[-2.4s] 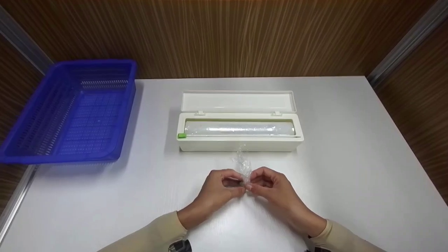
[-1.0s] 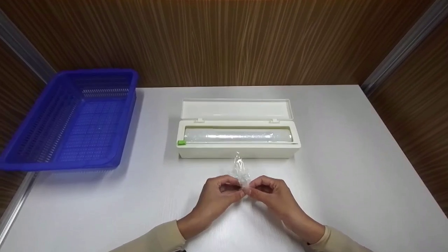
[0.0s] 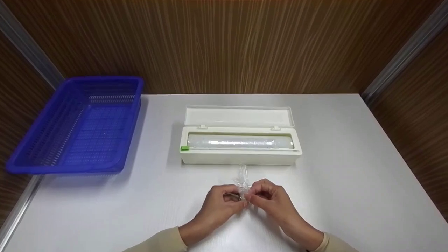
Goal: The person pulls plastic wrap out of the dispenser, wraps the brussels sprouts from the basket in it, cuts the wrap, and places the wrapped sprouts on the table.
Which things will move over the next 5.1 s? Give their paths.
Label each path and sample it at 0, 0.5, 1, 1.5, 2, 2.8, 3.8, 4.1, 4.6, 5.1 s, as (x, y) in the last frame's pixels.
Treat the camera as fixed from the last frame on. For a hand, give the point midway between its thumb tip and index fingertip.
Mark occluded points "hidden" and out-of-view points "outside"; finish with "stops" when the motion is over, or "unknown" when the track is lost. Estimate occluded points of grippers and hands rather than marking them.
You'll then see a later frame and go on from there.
left hand: (252, 197) (251, 193) (251, 193) (249, 189) (250, 196) (251, 189) stops

